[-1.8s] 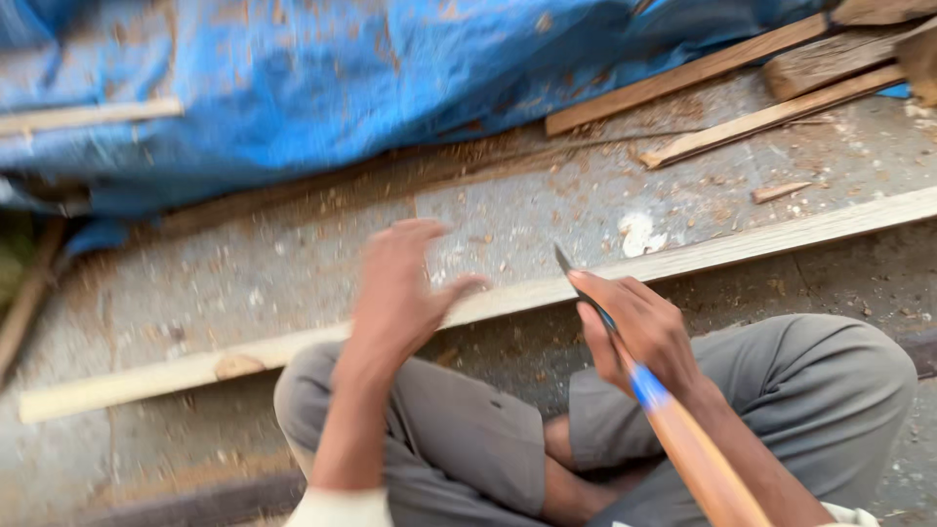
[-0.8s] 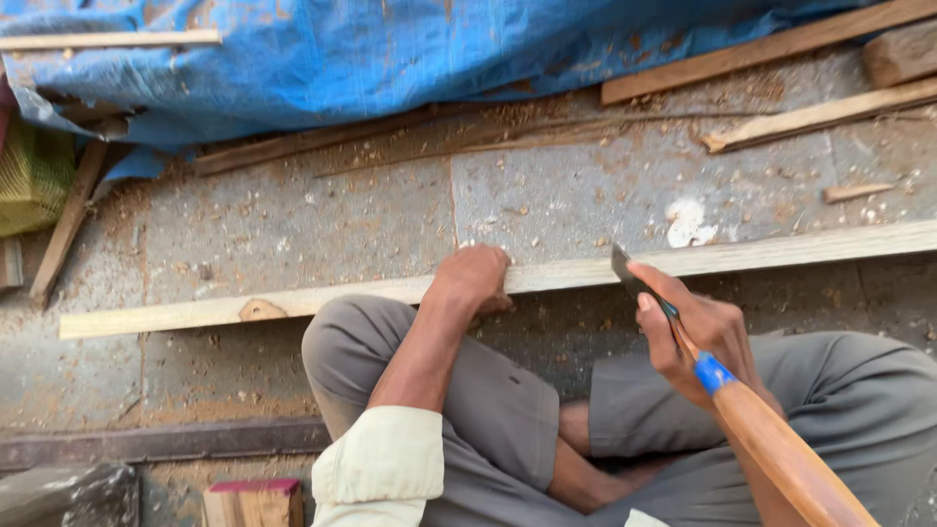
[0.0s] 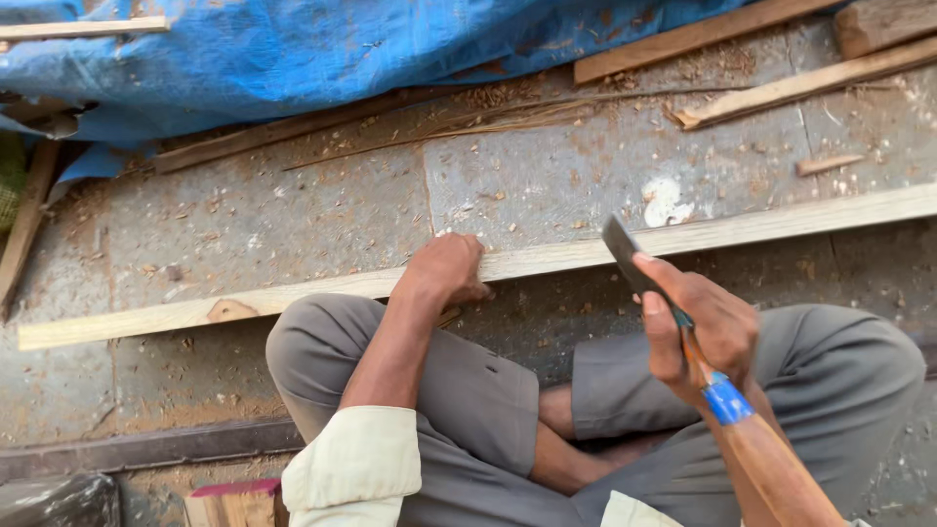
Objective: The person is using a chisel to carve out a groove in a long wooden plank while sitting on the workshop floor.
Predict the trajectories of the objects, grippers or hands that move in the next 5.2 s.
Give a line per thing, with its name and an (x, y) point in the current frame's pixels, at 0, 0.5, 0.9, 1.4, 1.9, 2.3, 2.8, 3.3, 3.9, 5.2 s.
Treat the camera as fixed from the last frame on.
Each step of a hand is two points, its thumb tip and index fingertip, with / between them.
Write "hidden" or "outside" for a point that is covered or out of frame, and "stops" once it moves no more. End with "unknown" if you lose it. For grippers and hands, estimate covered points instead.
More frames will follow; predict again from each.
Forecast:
chisel with wooden handle and blue bands: (723, 397) (714, 394) (701, 399) (697, 377) (718, 343) (725, 385) (697, 362) (713, 365) (701, 355) (739, 378)
left hand: (482, 299)/(469, 267) (485, 295)/(470, 267) (483, 296)/(471, 269) (487, 289)/(473, 261) (486, 291)/(474, 260) (485, 291)/(475, 260) (485, 286)/(476, 253) (485, 286)/(477, 259) (484, 290)/(474, 264) (488, 285)/(481, 252)
right hand: (644, 289)/(637, 255) (630, 295)/(618, 261) (624, 297)/(615, 263) (620, 281)/(609, 246) (651, 271)/(645, 242) (653, 266)/(647, 233) (638, 287)/(628, 254) (655, 281)/(649, 249) (654, 277)/(649, 239) (680, 267)/(679, 231)

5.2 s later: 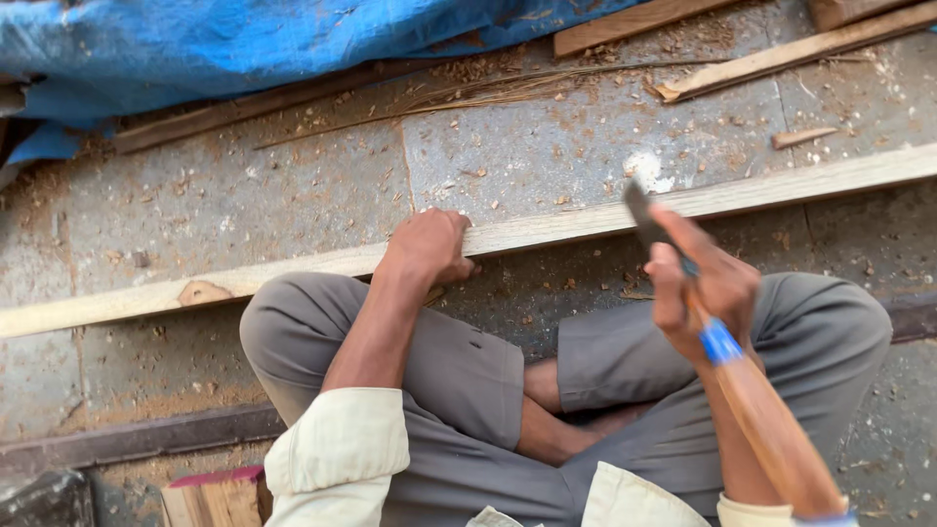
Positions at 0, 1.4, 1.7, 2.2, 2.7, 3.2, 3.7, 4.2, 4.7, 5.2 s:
chisel with wooden handle and blue bands: (719, 343) (725, 323) (735, 354) (713, 329) (710, 311) (744, 350) (725, 366) (681, 330) (672, 312) (665, 325)
long pale wooden plank: (495, 236) (494, 232) (493, 239) (494, 235) (492, 231) (496, 235) (451, 233) (463, 235) stops
left hand: (466, 265)/(458, 230) (483, 257)/(477, 225) (481, 261)/(479, 222) (483, 261)/(479, 224) (481, 263)/(476, 224) (476, 264)/(481, 224) (422, 265)/(416, 233) (437, 256)/(427, 228) (446, 263)/(435, 231) (447, 263)/(435, 237)
right hand: (660, 236)/(660, 200) (670, 234)/(665, 197) (676, 246)/(675, 209) (663, 251)/(659, 216) (677, 230)/(675, 193) (695, 238)/(698, 198) (664, 249)/(660, 210) (622, 245)/(618, 207) (614, 241)/(608, 202) (619, 250)/(614, 209)

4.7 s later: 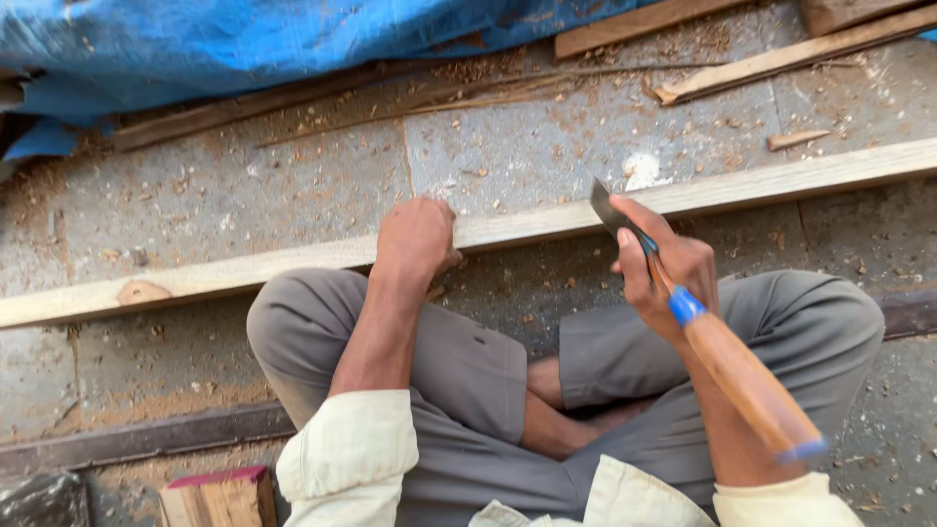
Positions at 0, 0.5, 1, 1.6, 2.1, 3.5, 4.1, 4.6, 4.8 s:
chisel with wooden handle and blue bands: (685, 306) (680, 318) (714, 345) (704, 317) (699, 335) (710, 314) (726, 328) (706, 309) (723, 328)
long pale wooden plank: (468, 233) (470, 232) (470, 226) (474, 225) (475, 231) (501, 228) (502, 234) (502, 226) (502, 223)
left hand: (455, 260)/(445, 229) (456, 260)/(444, 235) (457, 255)/(445, 227) (459, 256)/(445, 228) (467, 259)/(455, 230) (489, 257)/(487, 222) stops
right hand: (630, 238)/(624, 200) (635, 246)/(630, 207) (639, 251)/(633, 211) (657, 249)/(654, 214) (657, 242)/(656, 205) (661, 247)/(657, 213) (668, 252)/(661, 219) (654, 243)/(649, 208) (670, 240)/(665, 202)

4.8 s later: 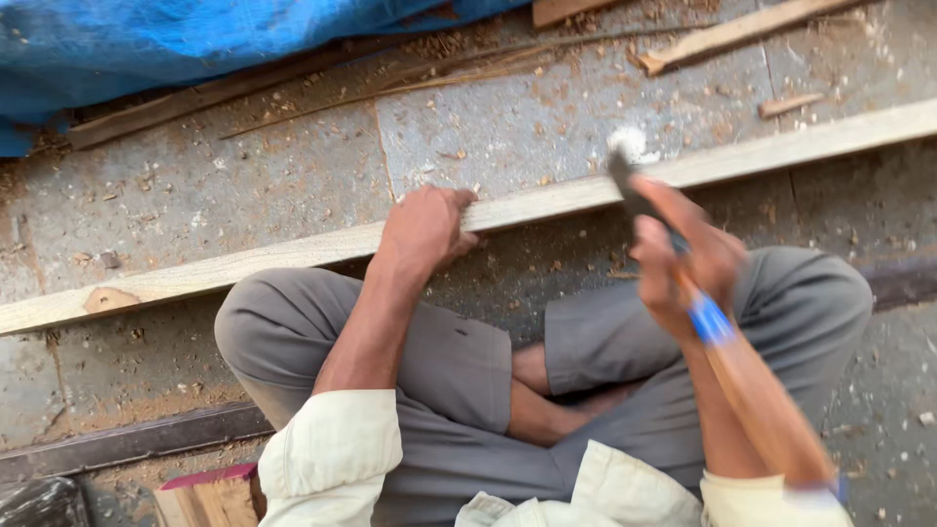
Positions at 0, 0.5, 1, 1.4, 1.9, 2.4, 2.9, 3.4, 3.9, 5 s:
chisel with wooden handle and blue bands: (709, 319) (718, 338) (713, 318) (722, 320) (740, 344) (735, 324) (732, 297) (735, 300) (740, 289) (802, 204)
long pale wooden plank: (485, 214) (484, 219) (487, 222) (485, 209) (485, 217) (486, 223) (485, 224) (480, 218) (485, 210) (457, 249)
left hand: (472, 250)/(469, 210) (473, 249)/(468, 207) (470, 244)/(467, 200) (471, 244)/(468, 205) (470, 247)/(467, 207) (467, 248)/(464, 203) (466, 245)/(465, 201) (465, 244)/(465, 200) (468, 243)/(464, 204) (539, 261)/(547, 226)
right hand: (652, 228)/(645, 188) (656, 223)/(654, 181) (655, 216)/(652, 175) (663, 228)/(660, 191) (684, 232)/(683, 194) (675, 204)/(671, 168) (680, 204)/(679, 169) (680, 216)/(673, 184) (693, 216)/(689, 183) (621, 252)/(617, 215)

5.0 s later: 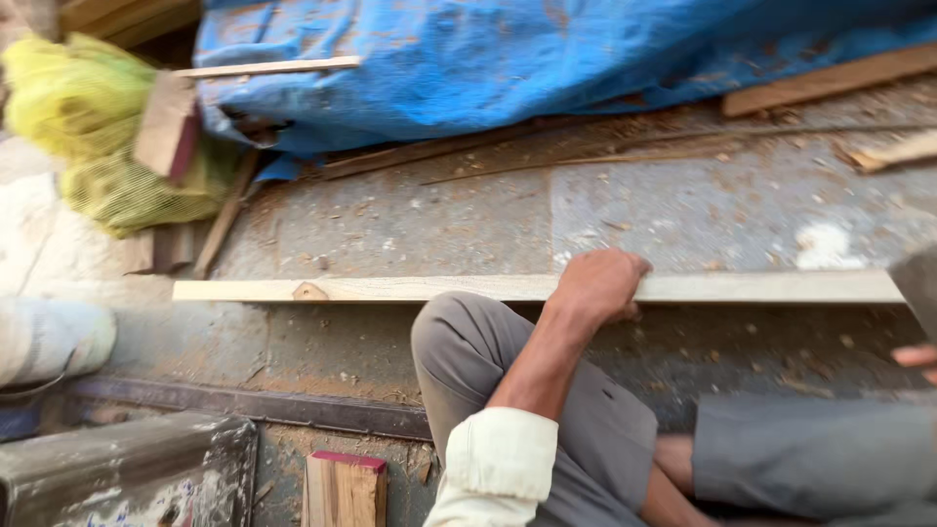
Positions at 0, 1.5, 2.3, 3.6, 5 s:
chisel with wooden handle and blue bands: (919, 287) (730, 415) (739, 407) (765, 436) (792, 444)
long pale wooden plank: (534, 288) (546, 282) (548, 272) stops
left hand: (615, 309)/(627, 276) (528, 306)/(527, 276) (529, 305)/(526, 276) (523, 302)/(528, 262) (524, 302)/(528, 263)
right hand: (707, 312)/(706, 275) (671, 325)/(668, 285) (684, 324)/(682, 285) (704, 299)/(707, 257) (735, 314)/(740, 273)

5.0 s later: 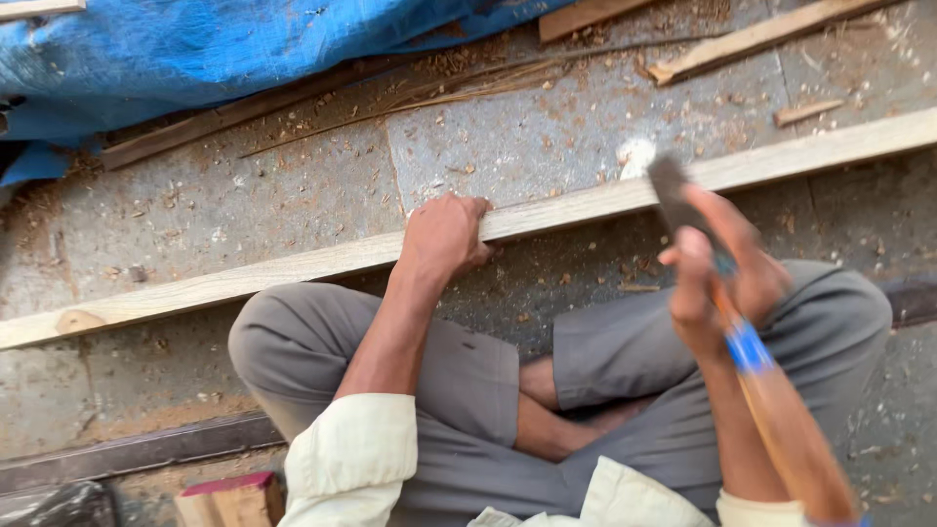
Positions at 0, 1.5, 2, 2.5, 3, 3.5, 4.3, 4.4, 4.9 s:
chisel with wooden handle and blue bands: (745, 347) (737, 325) (740, 321) (746, 311) (741, 306) (776, 330) (778, 353) (776, 324) (743, 360)
left hand: (484, 255)/(484, 216) (479, 251)/(484, 212) (482, 252)/(484, 213) (479, 257)/(482, 216) (479, 258)/(482, 216) (484, 248)/(487, 210) (483, 255)/(493, 202) (473, 259)/(482, 208) (506, 260)/(481, 177)
right hand: (686, 231)/(688, 191) (680, 205)/(679, 168) (690, 231)/(690, 192) (695, 238)/(694, 202) (687, 215)/(682, 182) (717, 209)/(721, 167) (710, 224)/(711, 180) (703, 228)/(703, 187) (662, 244)/(658, 201)

